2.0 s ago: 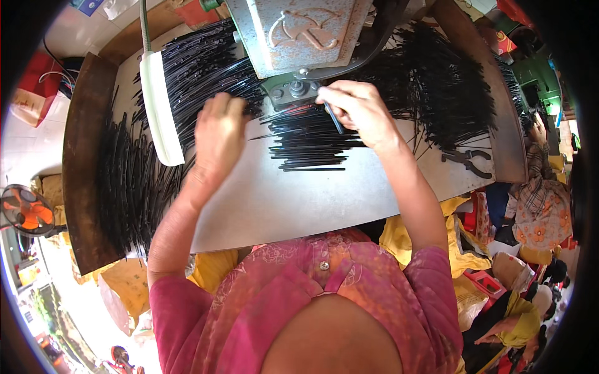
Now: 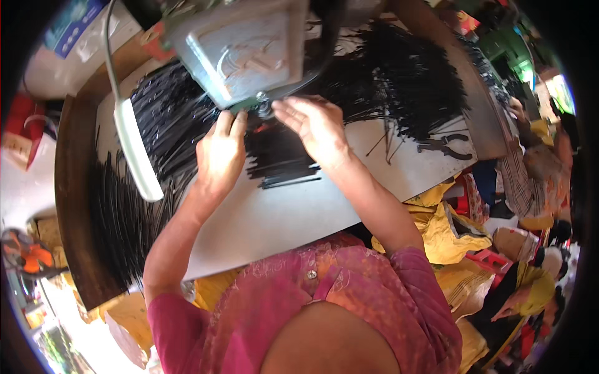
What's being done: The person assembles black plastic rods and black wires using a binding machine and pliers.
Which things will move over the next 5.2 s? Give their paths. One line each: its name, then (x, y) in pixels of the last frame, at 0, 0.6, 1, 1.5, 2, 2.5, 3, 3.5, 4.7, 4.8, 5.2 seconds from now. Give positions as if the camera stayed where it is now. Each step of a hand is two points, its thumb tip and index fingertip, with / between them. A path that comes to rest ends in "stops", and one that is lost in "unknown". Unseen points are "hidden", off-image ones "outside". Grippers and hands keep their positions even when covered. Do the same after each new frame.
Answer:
black hinged rod assembly: (251, 106) (246, 157) (319, 140) (353, 172) (341, 196) (325, 202) (295, 194) (319, 192) (293, 174) (284, 174) (276, 162)
left hand: (236, 132)/(245, 109) (245, 146)/(240, 150) (311, 146)/(312, 148) (364, 166)/(355, 170) (360, 185)/(347, 193) (331, 199)/(332, 200) (302, 185)/(296, 190) (324, 186)/(321, 187) (312, 162)/(308, 161) (303, 160)/(301, 160) (286, 155)/(285, 155)
right hand: (299, 98)/(293, 98) (329, 106)/(329, 109) (359, 144)/(362, 141) (382, 159)/(375, 157) (389, 193)/(383, 175) (365, 182)/(356, 183) (340, 180)/(331, 175) (367, 167)/(360, 164) (349, 166)/(343, 164) (350, 162)/(345, 161) (364, 146)/(365, 144)

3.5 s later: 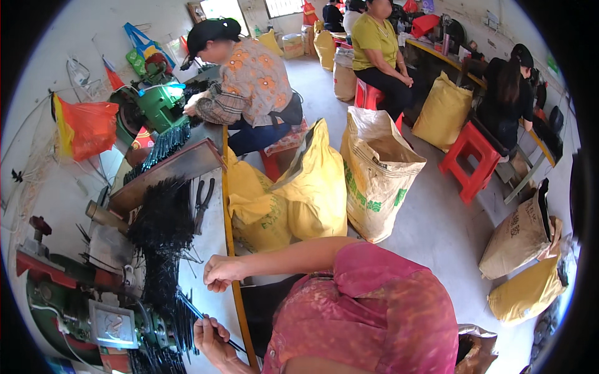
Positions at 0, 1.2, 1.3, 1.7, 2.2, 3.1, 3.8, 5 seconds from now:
black hinged rod assembly: (210, 323) (196, 335) (196, 340) (190, 341) (195, 350) (189, 322) hidden (161, 336)
left hand: (204, 319)/(207, 320) (190, 322)/(191, 323) (189, 326)/(190, 327) (187, 334)/(186, 335) (192, 345)/(193, 346) (189, 320)/(189, 322) (198, 336)/(187, 328) (159, 343)/(166, 341)
right hand: (206, 283)/(207, 286) (208, 294)/(208, 297) (204, 293)/(205, 295) (197, 280)/(196, 279) (199, 279)/(198, 279) (195, 299)/(192, 297) (165, 303)/(168, 308) (153, 303)/(157, 307)

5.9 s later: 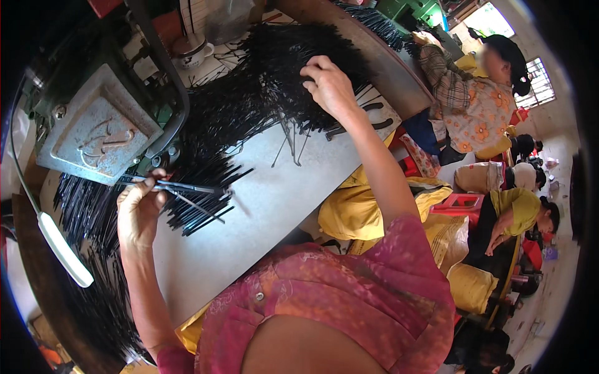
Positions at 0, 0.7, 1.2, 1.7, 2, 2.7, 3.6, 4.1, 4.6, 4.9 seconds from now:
black hinged rod assembly: (173, 185) (167, 233) (165, 232) (168, 230) (168, 230) (173, 222) (174, 221) (175, 223) (175, 228) hidden
long thin black wire: hidden (231, 181) (228, 178) (225, 179) (225, 180) (206, 206) (198, 212) (192, 216) (192, 234) hidden
left hand: (145, 178)/(149, 179) (164, 195)/(163, 194) (163, 191)/(161, 197) (164, 189)/(163, 194) (164, 188)/(163, 195) (163, 181)/(166, 188) (162, 179)/(165, 187) (162, 176)/(157, 182) (160, 181)/(152, 181) (111, 259)/(101, 253)
right hand: (308, 82)/(304, 73) (171, 161)/(173, 166) (168, 158)/(171, 166) (167, 160)/(169, 168) (166, 160)/(169, 169) (163, 163)/(165, 171) (160, 164)/(165, 172) (162, 163)/(167, 172) (239, 116)/(225, 107) (238, 107)/(231, 104)

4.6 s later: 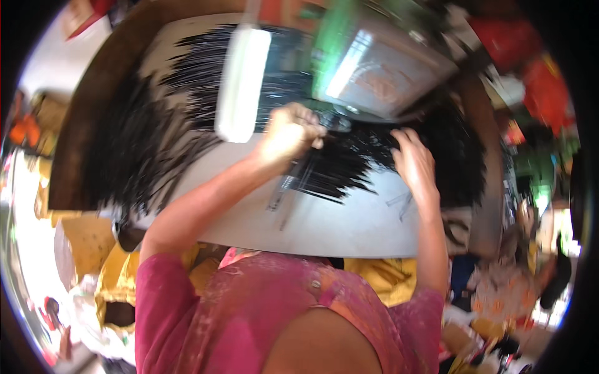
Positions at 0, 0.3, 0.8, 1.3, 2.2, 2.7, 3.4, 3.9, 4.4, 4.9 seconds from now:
black hinged rod assembly: hidden hidden hidden hidden (295, 125) (310, 129) (315, 115) (315, 116) (335, 133) (364, 136)
left hand: (322, 128)/(315, 122) (209, 128)/(205, 113) (334, 174)/(335, 163) (311, 158)/(314, 154) (292, 129)/(295, 122) (313, 129)/(313, 126) (302, 124)/(306, 119) (306, 122)/(309, 118) (329, 166)/(329, 152) (263, 123)/(267, 120)
right hand: (398, 150)/(397, 134) (403, 144)/(401, 136) (420, 135)/(418, 134) (395, 150)/(398, 150) (353, 134)/(351, 136) (325, 146)/(321, 152) (345, 130)/(341, 129) (343, 129)/(340, 127) (339, 129)/(333, 135) (371, 129)/(363, 134)

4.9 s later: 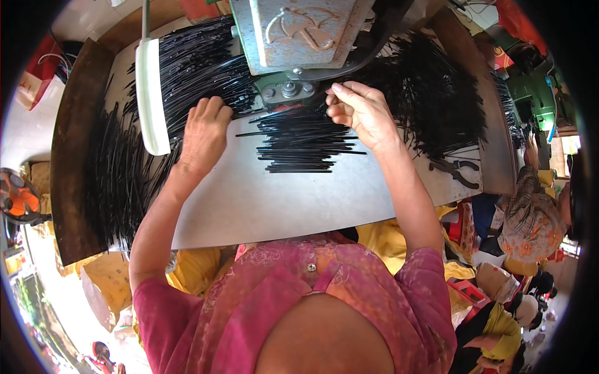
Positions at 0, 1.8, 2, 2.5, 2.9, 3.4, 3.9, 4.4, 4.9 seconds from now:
black hinged rod assembly: (331, 95) (253, 137) (272, 151) (279, 88) (273, 83) (274, 83) (270, 83) (274, 88) (256, 137)
left hand: (224, 118)/(227, 113) (257, 136)/(259, 138) (278, 145)/(280, 156) (292, 131)/(282, 106) (262, 80)/(270, 87) (259, 83)/(268, 90) (256, 83)/(265, 89) (253, 85)/(260, 93) (270, 106)/(269, 103)
right hand: (336, 86)/(330, 93) (314, 109)/(313, 111) (291, 120)/(294, 121) (339, 77)/(330, 77) (338, 73)/(326, 72) unknown

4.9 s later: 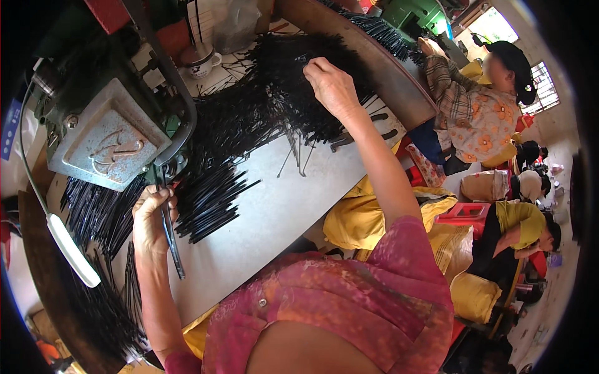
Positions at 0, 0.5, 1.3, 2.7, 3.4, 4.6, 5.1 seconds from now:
black hinged rod assembly: (168, 223) (173, 232) (174, 232) (174, 229) (174, 232) (181, 223) (185, 223)
long thin black wire: hidden hidden (244, 187) (235, 190) (236, 190) (211, 215) (201, 222)
left hand: (164, 192)/(163, 190) (167, 195)/(167, 195) (169, 191)/(170, 196) (171, 187)/(172, 190) (168, 187)/(170, 192) (172, 179)/(173, 183) (171, 176)/(165, 180)
right hand: (309, 77)/(307, 71) (285, 105)/(274, 98) (186, 172)/(193, 172) (177, 166)/(184, 175) (177, 167)/(182, 174) (174, 166)/(178, 176) (173, 167)/(177, 177)

